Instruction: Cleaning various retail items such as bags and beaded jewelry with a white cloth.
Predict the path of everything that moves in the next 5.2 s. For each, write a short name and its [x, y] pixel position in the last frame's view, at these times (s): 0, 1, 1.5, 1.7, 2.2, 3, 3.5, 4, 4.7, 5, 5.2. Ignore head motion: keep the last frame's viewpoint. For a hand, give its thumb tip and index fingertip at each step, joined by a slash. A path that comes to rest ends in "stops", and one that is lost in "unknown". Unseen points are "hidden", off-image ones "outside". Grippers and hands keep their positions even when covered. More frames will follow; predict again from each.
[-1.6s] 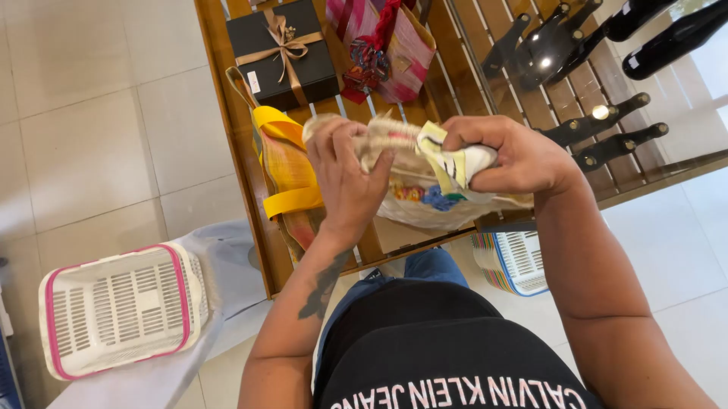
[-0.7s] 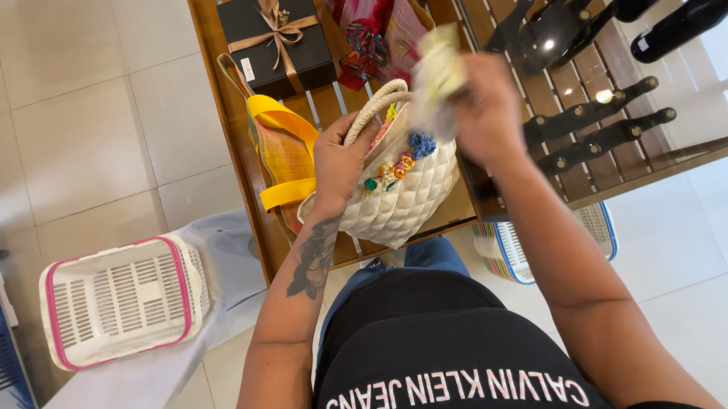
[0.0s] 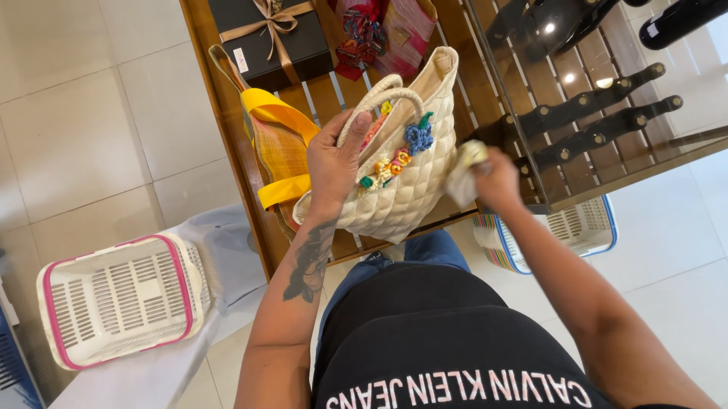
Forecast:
white and yellow cloth: [465, 170] [403, 221] [449, 215] [391, 217] [444, 165] [453, 83] [470, 115] [422, 114] [388, 208] [426, 190] [452, 215]
cream woven handbag with flowers: [392, 165] [410, 136] [407, 145] [416, 139] [392, 143] [402, 167] [403, 168] [395, 171] [387, 139] [379, 147] [382, 163]
left hand: [369, 116]/[367, 111] [365, 87]/[371, 102] [354, 100]/[363, 113] [352, 96]/[358, 108] [319, 115]/[329, 122] [325, 179]/[329, 171] [324, 181]/[327, 172] [304, 154]/[339, 141] [342, 138]/[361, 128] [351, 137]/[369, 126] [337, 137]/[356, 127]
right hand: [475, 169]/[478, 157] [413, 216]/[405, 194] [444, 214]/[454, 201] [392, 227]/[387, 204] [433, 171]/[442, 154] [461, 83]/[462, 63] [476, 140]/[469, 124] [453, 138]/[450, 103] [432, 208]/[391, 198] [431, 195]/[421, 173] [459, 216]/[462, 205]

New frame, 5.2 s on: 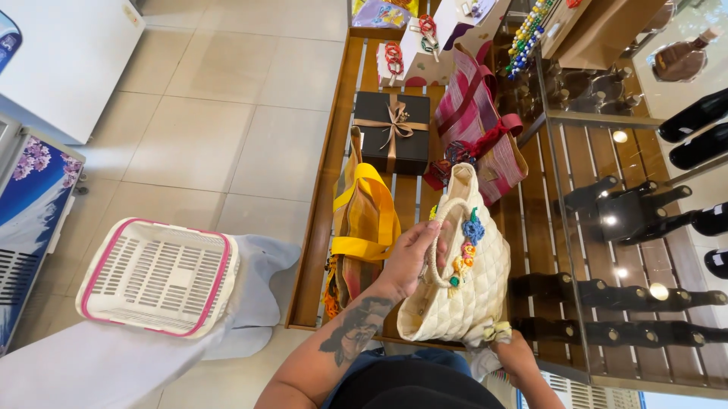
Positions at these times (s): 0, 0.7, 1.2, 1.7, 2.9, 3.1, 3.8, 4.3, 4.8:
white and yellow cloth: [487, 343] [522, 220] [524, 193] [435, 245] [489, 230] [571, 183] [459, 262] [526, 197] [536, 154]
left hand: [434, 228]/[449, 227] [435, 228]/[433, 216] [435, 219]/[441, 239] [431, 237]/[440, 233] [429, 219]/[436, 217] [435, 221]/[443, 218] [437, 225]/[445, 221] [448, 234]/[458, 231] [448, 230]/[455, 226]
right hand: [495, 346]/[499, 338] [508, 228]/[536, 205] [508, 238]/[507, 199] [476, 282]/[450, 255] [516, 253]/[505, 213] [517, 231]/[522, 214] [495, 285]/[466, 247] [557, 229]/[554, 188] [537, 192]/[518, 169]

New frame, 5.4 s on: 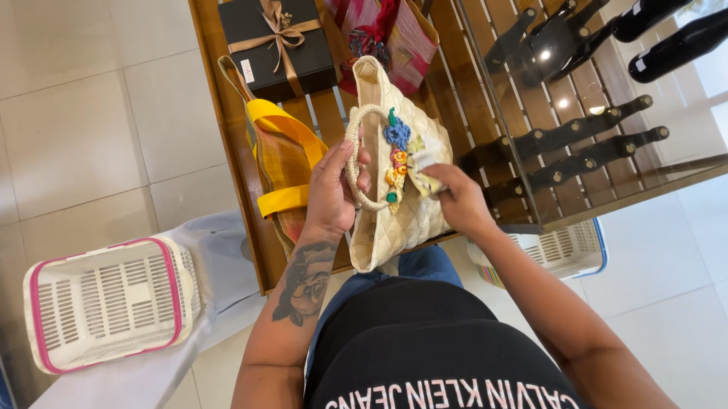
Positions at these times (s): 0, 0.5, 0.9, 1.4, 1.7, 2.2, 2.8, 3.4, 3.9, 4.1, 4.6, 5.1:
white and yellow cloth: [425, 162] [411, 244] [397, 173] [453, 144] [488, 124] [438, 189] [451, 208] [493, 129] [446, 106] [459, 105] [522, 85] [385, 115]
cream woven handbag with flowers: [398, 170] [402, 165] [408, 146] [410, 167] [408, 169] [410, 156] [427, 150] [425, 162] [435, 160] [441, 158] [446, 147] [440, 141]
left hand: [347, 143]/[357, 131] [350, 138]/[360, 131] [367, 138]/[383, 129] [427, 136]/[422, 109] [433, 124]/[439, 96] [427, 120]/[447, 93] [441, 111]/[464, 93] [436, 118]/[446, 69] [426, 144]/[422, 138] [432, 150]/[423, 116] [446, 165]/[447, 137] [388, 97]/[375, 85]
right hand: [438, 188]/[421, 174] [424, 243]/[415, 235] [386, 205]/[397, 164] [453, 169]/[451, 129] [487, 138]/[500, 101] [435, 217]/[418, 206] [501, 226]/[484, 196] [515, 172]/[488, 130] [481, 135]/[461, 121] [484, 135]/[470, 120] [525, 90]/[554, 62] [482, 107]/[514, 53]

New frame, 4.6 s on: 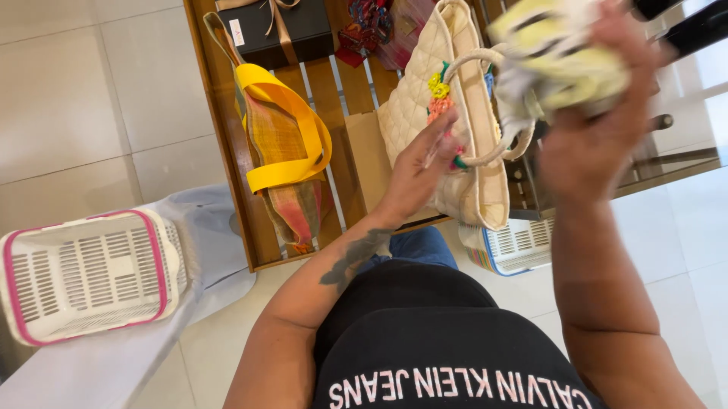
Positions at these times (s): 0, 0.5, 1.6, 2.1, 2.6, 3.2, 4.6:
white and yellow cloth: [552, 57] [388, 87] [398, 115] [383, 221] [366, 180] [376, 215] [257, 151]
cream woven handbag with flowers: [449, 125] [442, 119] [448, 115] [438, 125] [425, 129] stops
yellow plaid tote bag: [282, 139] [282, 139] [282, 139] [282, 139] [282, 139] [277, 148] [248, 163]
left hand: [452, 145]/[453, 115] [393, 66]/[378, 52] [408, 129]/[399, 105] [381, 219]/[371, 200] [349, 175]/[353, 162] [284, 185]/[283, 168] [253, 187]/[240, 169]
right hand: [554, 63]/[594, 30] [495, 82]/[536, 22] [503, 79]/[522, 31] [489, 87]/[518, 34] [376, 205]/[366, 164] [387, 214]/[385, 192] [293, 187]/[273, 179]

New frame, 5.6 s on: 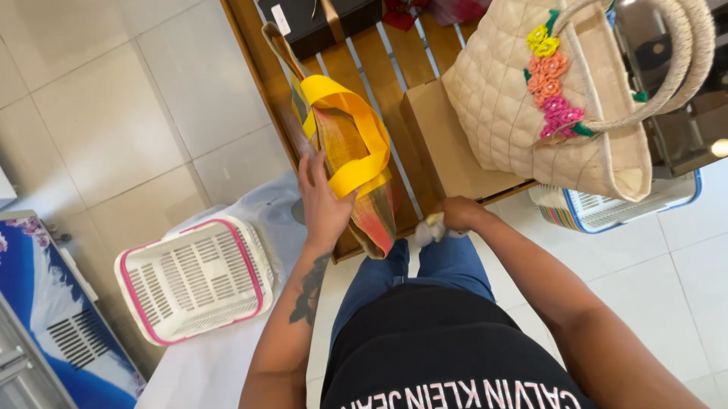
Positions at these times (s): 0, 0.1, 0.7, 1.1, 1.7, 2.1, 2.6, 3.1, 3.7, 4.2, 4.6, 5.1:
white and yellow cloth: [432, 229] [418, 192] [395, 210] [359, 73] outside outside [354, 153] [363, 135] [349, 171] [354, 105] [344, 217] [376, 178]
yellow plaid tote bag: [347, 153] [349, 153] [347, 155] [346, 157] [340, 135] [348, 148] [358, 153] [361, 137] [356, 191] [335, 218] [340, 191] [340, 191]
left hand: [360, 189]/[325, 151] [374, 179]/[328, 124] [368, 171]/[331, 130] [340, 177]/[309, 134] [320, 181]/[302, 113] [324, 182]/[303, 117] [349, 184]/[330, 124] [383, 198]/[353, 130] [337, 180]/[314, 131] [327, 190]/[326, 168] [319, 169]/[320, 155] [325, 173]/[327, 156]
right hand: [444, 219]/[439, 216] [437, 188]/[425, 180] [409, 208]/[394, 205] [409, 125]/[372, 94] [427, 45]/[418, 11] [445, 11]/outside [362, 169]/[360, 145] [344, 168]/[376, 132] [377, 187]/[356, 166] [374, 130]/[373, 90] [367, 232]/[342, 221] [386, 193]/[384, 172]

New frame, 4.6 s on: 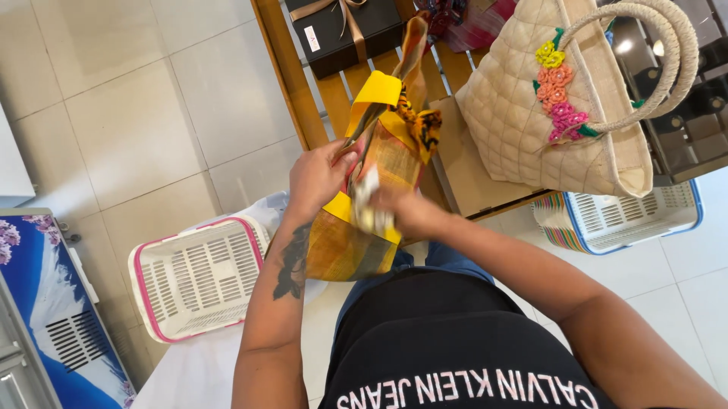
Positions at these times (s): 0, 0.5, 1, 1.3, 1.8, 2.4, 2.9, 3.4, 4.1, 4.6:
white and yellow cloth: [370, 204] [397, 178] [427, 157] [375, 242] [483, 65] [469, 114] [468, 192] [419, 243] [410, 232] [432, 228]
yellow plaid tote bag: [366, 182] [368, 180] [374, 174] [378, 170] [367, 183] [355, 198] [349, 189] [359, 147] [352, 143] [367, 139]
left hand: [351, 156]/[352, 146] [358, 159]/[359, 146] [356, 155]/[358, 141] [353, 153]/[355, 140] [343, 169]/[342, 152] [342, 183]/[347, 169] [341, 171]/[354, 163] [379, 116]/[378, 116] [377, 164]/[375, 154] [373, 181]/[361, 168]
right hand: [390, 220]/[368, 208] [405, 192]/[405, 172] [436, 168]/[432, 149] [402, 233]/[374, 224] [494, 89]/[506, 55] [466, 119]/[461, 70] [473, 195]/[476, 179] [435, 239]/[444, 227] [421, 237]/[430, 223] [443, 230]/[452, 219]

